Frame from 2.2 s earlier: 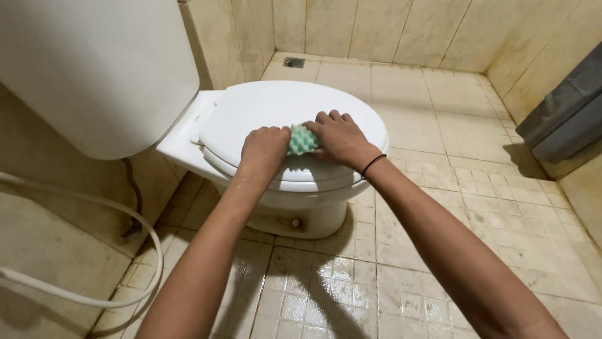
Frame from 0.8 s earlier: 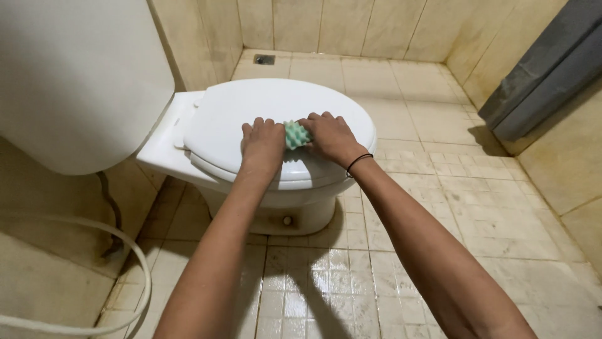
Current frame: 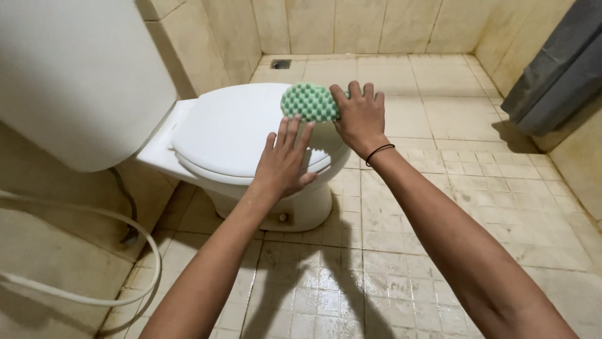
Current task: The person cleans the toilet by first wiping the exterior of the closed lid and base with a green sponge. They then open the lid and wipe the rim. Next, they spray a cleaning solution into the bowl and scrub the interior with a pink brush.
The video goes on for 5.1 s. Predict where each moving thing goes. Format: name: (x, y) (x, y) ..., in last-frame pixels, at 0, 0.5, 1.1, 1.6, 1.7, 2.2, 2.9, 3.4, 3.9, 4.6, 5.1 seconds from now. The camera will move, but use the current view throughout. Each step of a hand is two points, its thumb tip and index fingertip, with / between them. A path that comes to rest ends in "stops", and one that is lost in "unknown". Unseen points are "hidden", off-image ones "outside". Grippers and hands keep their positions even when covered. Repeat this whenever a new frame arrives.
green sponge: (315, 103) (352, 105) (373, 95) (381, 99) (380, 101) (357, 102) (332, 105) (329, 110) (332, 113) (322, 121) (330, 141)
white toilet lid with seat: (259, 127) (259, 127) (260, 128) (259, 126) (258, 123) (236, 88) (141, 54) (93, 44) (86, 44) (105, 68) (105, 68)
left hand: (313, 175)/(306, 122) (318, 173)/(322, 139) (317, 161)/(316, 151) (307, 158)/(319, 143) (304, 150)/(316, 135) (259, 94)/(264, 76) (74, 10)/(75, 13) outside outside (53, 38)/(17, 18) (331, 164)/(328, 111)
right hand: (337, 117)/(334, 88) (368, 126)/(371, 95) (380, 121)/(394, 89) (385, 127)/(403, 96) (384, 130)/(402, 99) (366, 130)/(381, 97) (342, 128)/(353, 96) (342, 135)/(350, 100) (344, 139)/(350, 104) (338, 147)/(339, 110) (337, 159)/(336, 127)

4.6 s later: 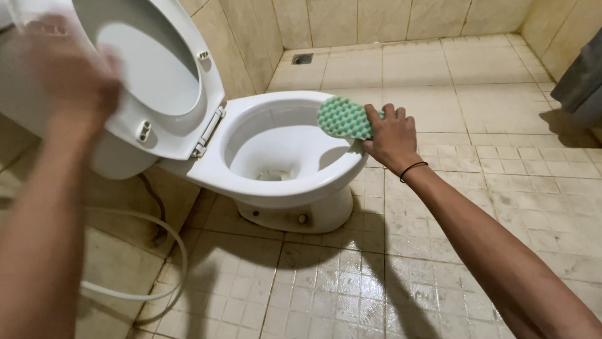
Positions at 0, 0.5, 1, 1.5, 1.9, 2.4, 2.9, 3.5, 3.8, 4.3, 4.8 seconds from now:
green sponge: (350, 119) (358, 139) (340, 170) (288, 188) (255, 187) (216, 175) (211, 180) (213, 188) (216, 189) (214, 184) (217, 145)
left hand: (102, 48)/(73, 32) (359, 162)/(356, 108) (335, 189)/(319, 166) (282, 206)/(274, 177) (251, 202)/(246, 172) (214, 184)/(209, 160) (216, 192)/(205, 166) (222, 198)/(208, 174) (221, 200)/(209, 177) (215, 193)/(205, 172) (215, 156)/(204, 125)
right hand: (366, 145)/(368, 107) (365, 157)/(364, 124) (345, 182)/(335, 156) (300, 201)/(287, 170) (268, 201)/(258, 169) (228, 189)/(220, 163) (222, 189)/(219, 171) (226, 194)/(224, 178) (228, 192)/(224, 178) (226, 194)/(220, 171) (231, 158)/(215, 117)

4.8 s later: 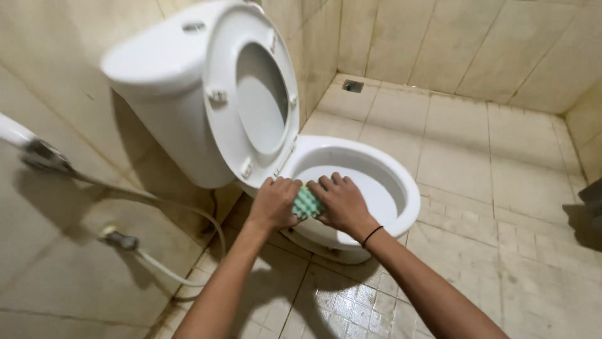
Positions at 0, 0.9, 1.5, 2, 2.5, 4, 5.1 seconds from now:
green sponge: (306, 202) outside outside outside outside outside outside
left hand: (299, 209)/(298, 183) outside outside outside outside outside outside
right hand: (316, 217)/(312, 183) outside outside outside outside outside outside

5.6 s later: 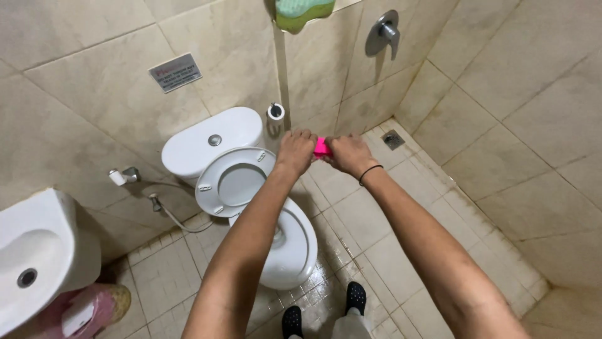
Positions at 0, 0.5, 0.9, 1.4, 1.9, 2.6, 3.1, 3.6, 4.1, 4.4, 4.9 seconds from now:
green sponge: (305, 10) (305, 10) (305, 10) (305, 10) (305, 10) (327, 20) (312, 26) (307, 5) outside (305, 5) (305, 5)
pink scrub brush: (322, 147) (346, 117) (381, 52) (362, 18) outside outside outside outside stops
left hand: (313, 156)/(313, 140) (327, 130)/(330, 118) (346, 83)/(346, 72) (328, 50)/(327, 43) (317, 34)/(316, 19) (308, 38)/(300, 17) (299, 40)/(297, 32) (318, 44)/(323, 37) (314, 41)/(302, 15) (335, 15)/outside outside
right hand: (325, 159)/(333, 147) (354, 128)/(351, 123) (377, 72)/(369, 62) (362, 41)/(354, 34) (345, 8)/(339, 4) (341, 15)/(339, 8) (343, 17)/(341, 8) (336, 15)/(330, 0) (318, 18)/(310, 7) outside outside

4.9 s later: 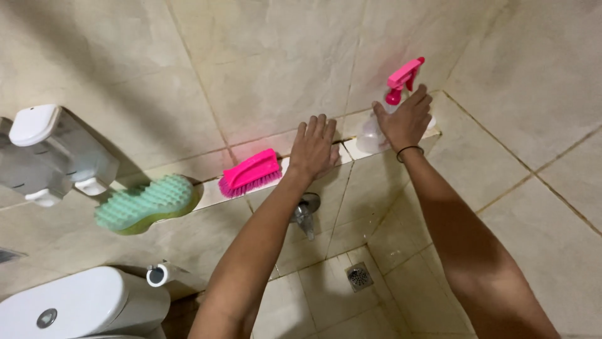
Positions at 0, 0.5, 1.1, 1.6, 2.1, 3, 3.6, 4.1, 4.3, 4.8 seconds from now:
clear spray bottle with pink trigger: (386, 115) (415, 116) (302, 232) outside outside outside outside outside outside outside
left hand: (336, 148)/(330, 119) (321, 159)/(313, 135) (268, 225)/(262, 195) (176, 320)/(172, 283) outside outside outside outside outside outside
right hand: (377, 105)/(419, 88) (418, 88)/(431, 71) (318, 194)/(319, 174) (226, 315)/(226, 296) outside outside outside outside outside outside

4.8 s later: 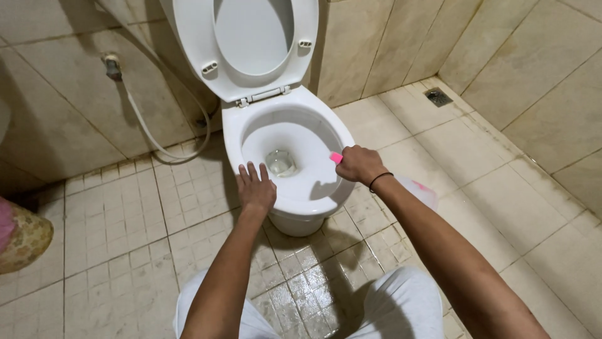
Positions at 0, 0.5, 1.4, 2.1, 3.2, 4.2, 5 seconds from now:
clear spray bottle with pink trigger: (386, 181) (380, 197) (311, 171) (368, 175) (291, 180) (386, 181) (333, 212)
left hand: (270, 180)/(261, 164) (266, 183)/(255, 168) (255, 188)/(236, 170) stops
right hand: (344, 166)/(350, 169) (337, 185)/(340, 184) (282, 139)/(283, 140) (342, 155)/(342, 154) (268, 163)/(272, 162) (348, 162)/(356, 165) (300, 196)/(305, 198)

